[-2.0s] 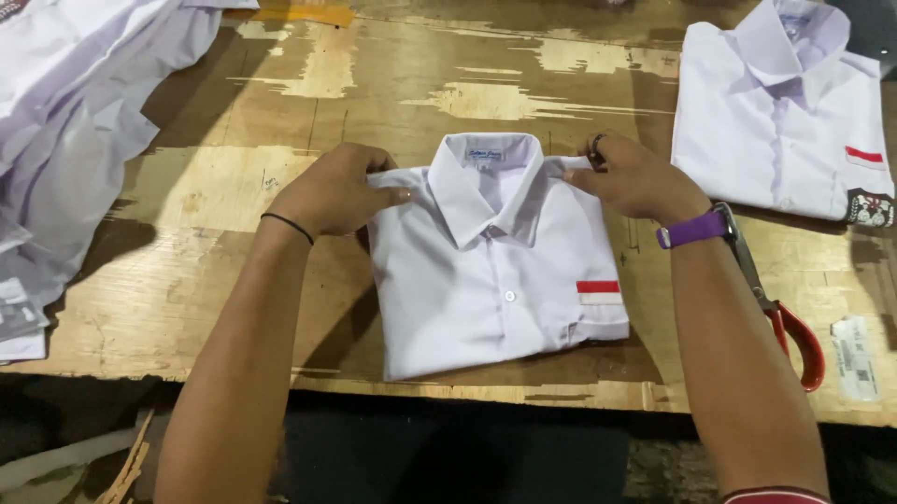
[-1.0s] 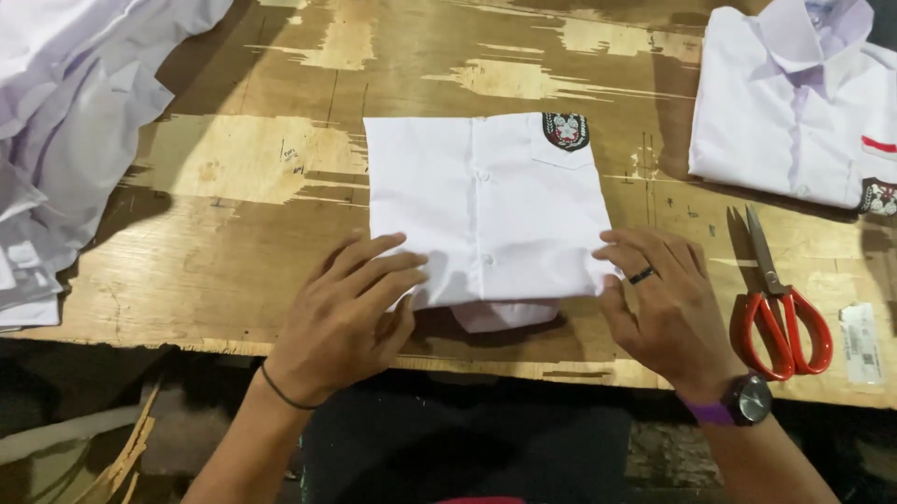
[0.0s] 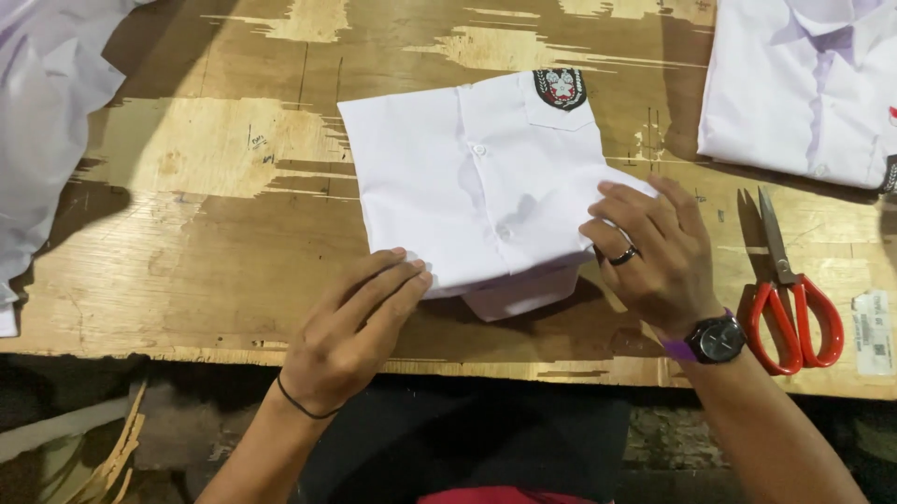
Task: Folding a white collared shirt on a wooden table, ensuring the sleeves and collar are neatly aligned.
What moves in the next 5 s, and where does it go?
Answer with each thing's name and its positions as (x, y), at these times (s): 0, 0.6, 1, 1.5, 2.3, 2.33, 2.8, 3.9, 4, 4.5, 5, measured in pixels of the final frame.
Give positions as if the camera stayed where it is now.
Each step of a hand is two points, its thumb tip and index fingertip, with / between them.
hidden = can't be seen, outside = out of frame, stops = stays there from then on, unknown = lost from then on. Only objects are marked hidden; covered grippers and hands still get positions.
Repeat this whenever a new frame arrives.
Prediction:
folded white collared shirt: (484, 189) (486, 192) (491, 188) (486, 196) (500, 195) (502, 195) (494, 205) (473, 205) (477, 200) (459, 142) (472, 202)
left hand: (413, 284)/(425, 274) (369, 203)/(368, 168) (386, 119)/(372, 110) (372, 96)/(370, 119) (470, 107)/(451, 96) (476, 105)/(455, 94) (451, 87)/(437, 116) (442, 131)/(427, 50) (405, 141)/(378, 68) (306, 51)/(294, 61) (340, 302)/(345, 296)
right hand: (600, 217)/(590, 233) (613, 176)/(604, 161) (547, 78)/(544, 55) (558, 61)/(569, 49) (552, 80)/(552, 62) (553, 78)/(555, 60) (544, 68)/(551, 39) (558, 163)/(560, 134) (566, 127)/(570, 100) (581, 27)/outside (612, 281)/(615, 254)

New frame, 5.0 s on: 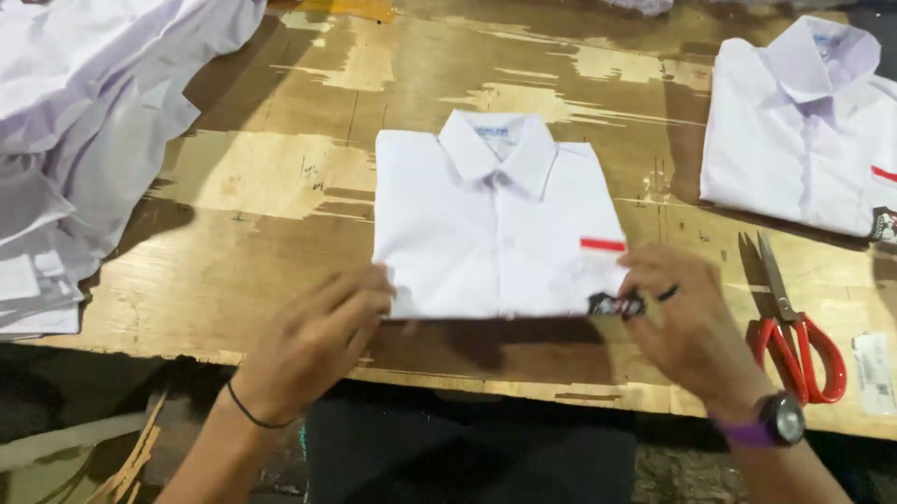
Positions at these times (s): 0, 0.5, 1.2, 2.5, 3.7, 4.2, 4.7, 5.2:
folded white collared shirt: (500, 227) (499, 245) (504, 250) (501, 243) (505, 243) (504, 242) (500, 236) (487, 242)
left hand: (382, 309)/(387, 304) (399, 169)/(378, 159) (425, 150)/(418, 166) (396, 142)/(392, 155) (411, 138)/(411, 150) (409, 133)/(410, 149) (407, 144)/(373, 182) (398, 162)/(388, 172)
right hand: (626, 304)/(629, 278) (614, 181)/(609, 172) (588, 157)/(600, 155) (613, 145)/(610, 140) (597, 165)/(599, 159) (598, 168)/(598, 156) (575, 111)/(572, 107) (407, 133)/(423, 147)

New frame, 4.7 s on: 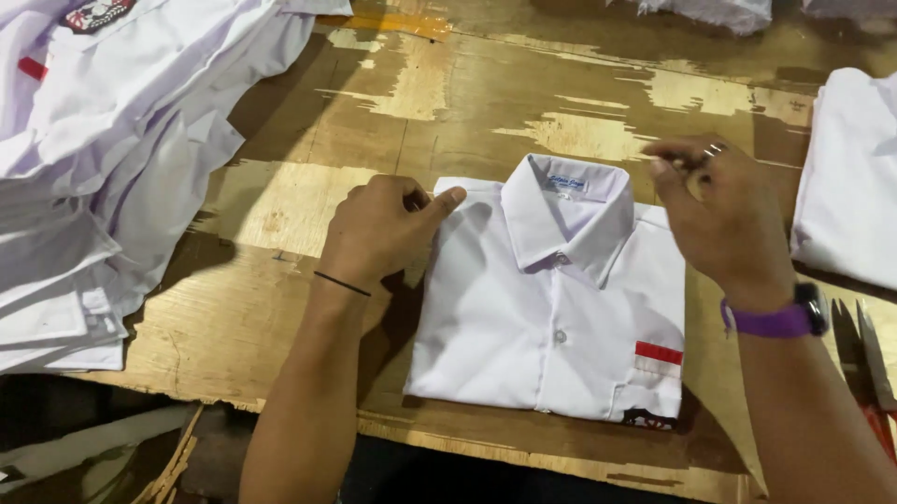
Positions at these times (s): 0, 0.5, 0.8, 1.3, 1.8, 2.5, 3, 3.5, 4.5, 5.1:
folded white collared shirt: (554, 298) (539, 305) (537, 303) (532, 304) (534, 306) (547, 303) (541, 304) (533, 301) (560, 327) (562, 331)
left hand: (457, 193)/(418, 231) (446, 214)/(433, 219) (451, 221)/(435, 220) (454, 216)/(436, 215) (468, 260)/(441, 236) (444, 306)/(417, 266) (451, 351)/(414, 291) (467, 199)/(450, 143) (589, 428)/(553, 344) (588, 442)/(553, 357)
right hand: (649, 165)/(645, 157) (458, 180)/(473, 192) (454, 187)/(466, 198) (446, 176)/(471, 195) (441, 172)/(472, 188) (433, 167)/(488, 171) (592, 172)/(603, 158) (654, 236)/(665, 222) (462, 221)/(476, 215) (436, 248)/(439, 237)

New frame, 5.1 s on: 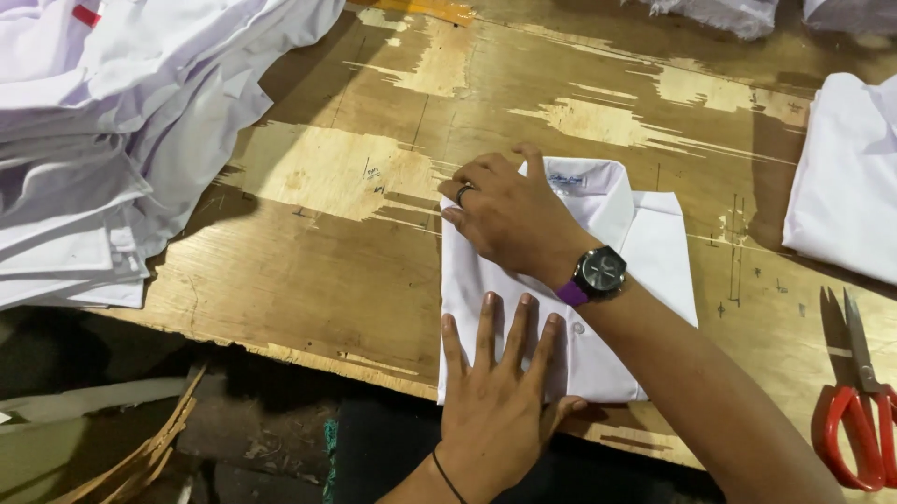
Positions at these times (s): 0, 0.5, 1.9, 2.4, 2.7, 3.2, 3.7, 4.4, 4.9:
left hand: (584, 397)/(555, 314) (568, 417)/(550, 345) (472, 298)/(447, 231) (663, 189)/(674, 179) (665, 184)/(653, 195) (504, 355)/(499, 294) (628, 286)/(619, 239) (614, 189)/(591, 179) (503, 169)/(480, 148)
right hand: (448, 210)/(452, 201) (448, 202)/(455, 207) (686, 214)/(682, 233) (677, 215)/(680, 207) (667, 226)/(667, 221) (672, 215)/(682, 217) (653, 198)/(670, 166) (629, 188)/(655, 172) (649, 188)/(657, 197)

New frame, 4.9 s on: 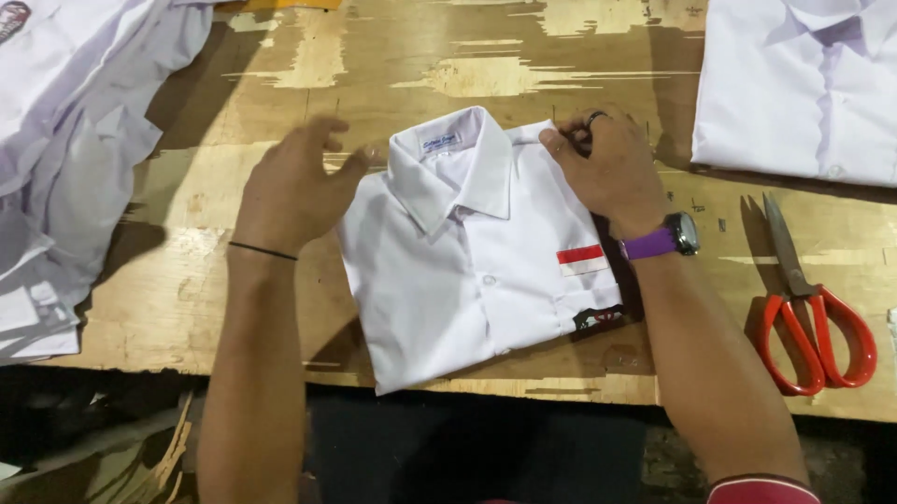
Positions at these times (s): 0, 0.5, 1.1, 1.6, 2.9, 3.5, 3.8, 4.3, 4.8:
folded white collared shirt: (479, 252) (466, 231) (459, 219) (460, 215) (460, 212) (467, 211) (414, 72) (479, 240) (483, 239)
left hand: (372, 152)/(351, 134) (333, 172)/(317, 169) (346, 301)/(360, 307) (441, 263)/(438, 193) (386, 236)/(381, 163) (368, 121)/(367, 111) (266, 2)/outside (355, 349)/(375, 334) (417, 307)/(392, 242)
right hand: (544, 136)/(560, 142) (563, 137)/(576, 87) (600, 288)/(583, 274) (485, 261)/(478, 186) (435, 157)/(438, 115) (495, 117)/(515, 115) outside (510, 379)/(518, 344) (571, 278)/(621, 241)

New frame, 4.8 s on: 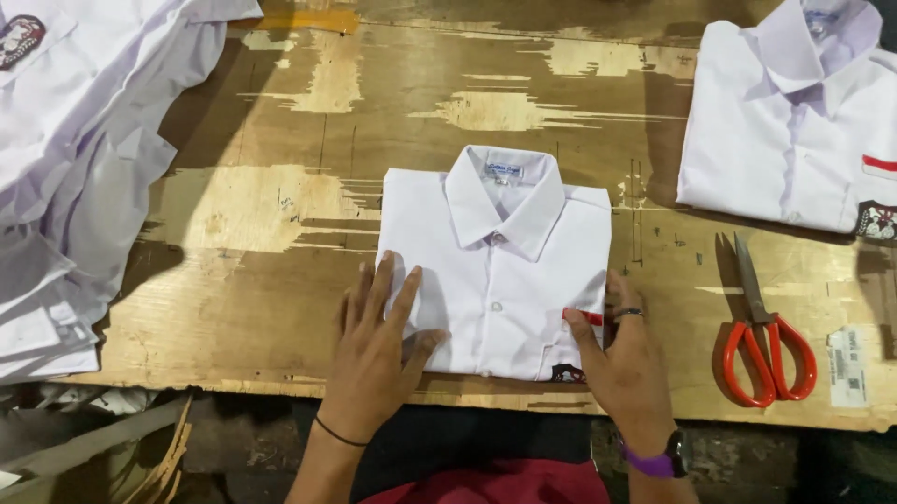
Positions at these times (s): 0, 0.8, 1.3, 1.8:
folded white collared shirt: (495, 270) (510, 299) (569, 296) (838, 134)
left hand: (435, 331)/(414, 273) (411, 302)/(409, 264) (479, 308)/(433, 223) (701, 166)/(744, 75)
right hand: (573, 310)/(614, 272) (605, 290)/(597, 307) (668, 299)/(649, 273) outside

